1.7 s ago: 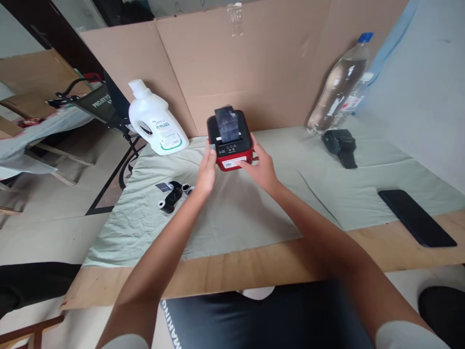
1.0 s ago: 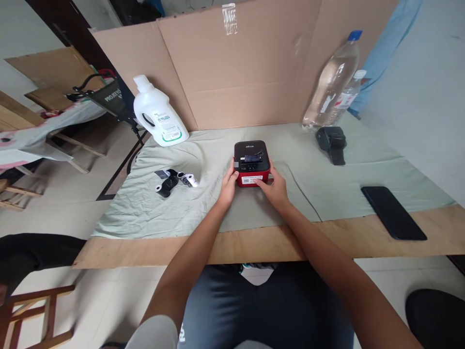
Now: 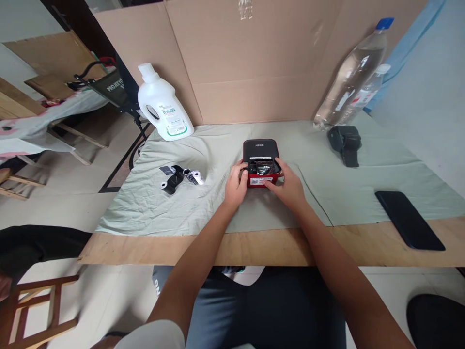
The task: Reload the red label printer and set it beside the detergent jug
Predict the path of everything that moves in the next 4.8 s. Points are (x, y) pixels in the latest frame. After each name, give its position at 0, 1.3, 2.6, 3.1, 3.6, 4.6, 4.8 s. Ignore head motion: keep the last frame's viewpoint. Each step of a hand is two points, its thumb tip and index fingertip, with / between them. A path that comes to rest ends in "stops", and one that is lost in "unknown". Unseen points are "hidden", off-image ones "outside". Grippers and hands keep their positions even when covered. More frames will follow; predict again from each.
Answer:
black paper roll with white core: (264, 168) (263, 169) hidden hidden (184, 146) (184, 155) (184, 155)
black paper roll with white core: (169, 185) (169, 185) (169, 185) (169, 185) (169, 185) (184, 169) (238, 161)
left hand: (245, 169)/(249, 166) (246, 172)/(248, 165) (261, 183)/(263, 173) (233, 165)/(235, 162) (237, 165)/(244, 158) unknown
right hand: (264, 181)/(273, 158) (278, 172)/(274, 157) (262, 162)/(259, 163) unknown

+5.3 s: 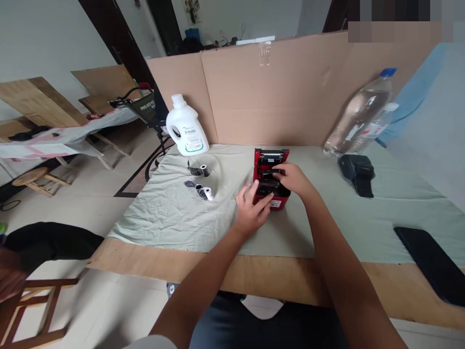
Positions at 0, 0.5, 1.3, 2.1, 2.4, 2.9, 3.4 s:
black paper roll with white core: (268, 183) (274, 194) (273, 200) stops
left hand: (266, 204)/(270, 197) (267, 206)/(270, 206) (266, 207)/(270, 206) (256, 196)/(258, 202) (254, 192)/(256, 200) stops
right hand: (273, 174)/(268, 172) (273, 178)/(269, 181) (285, 172)/(285, 164) (284, 176)/(278, 166) (284, 175)/(278, 164) (287, 176)/(278, 166) (283, 179)/(280, 168)

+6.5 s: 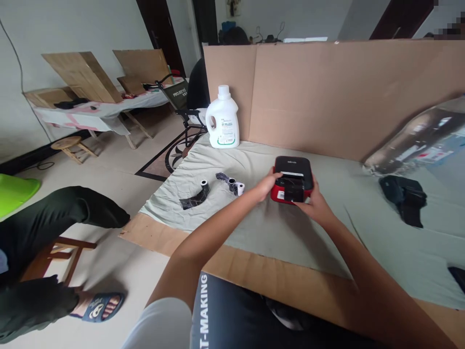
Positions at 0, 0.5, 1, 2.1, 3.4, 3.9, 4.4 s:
red and black label printer: (292, 180) (227, 153) stops
small black label printer: (403, 195) (403, 195) (403, 195) (397, 193) (300, 198) (299, 201) (296, 200)
black paper roll with white core: (293, 191) (224, 157) stops
left hand: (284, 173)/(284, 164) (219, 145)/(222, 142) (203, 136)/(205, 132) unknown

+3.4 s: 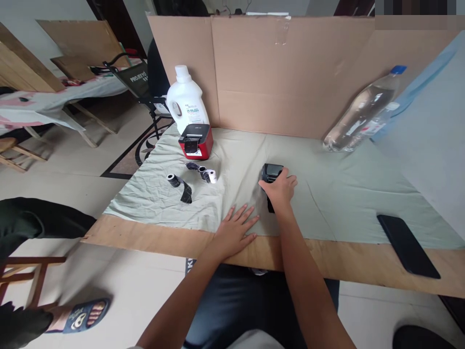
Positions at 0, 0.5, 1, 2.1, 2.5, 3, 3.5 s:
left hand: (256, 234)/(260, 217) (246, 193)/(248, 190) (263, 173)/(263, 171) (260, 178)/(260, 179) (261, 176)/(261, 177) (262, 169)/(266, 171) (265, 166)/(264, 161)
right hand: (262, 182)/(281, 170) (272, 171)/(285, 161) (282, 169)/(279, 162) (285, 168)/(284, 160) (286, 168)/(283, 160) (286, 168)/(284, 159) (286, 168)/(285, 157)

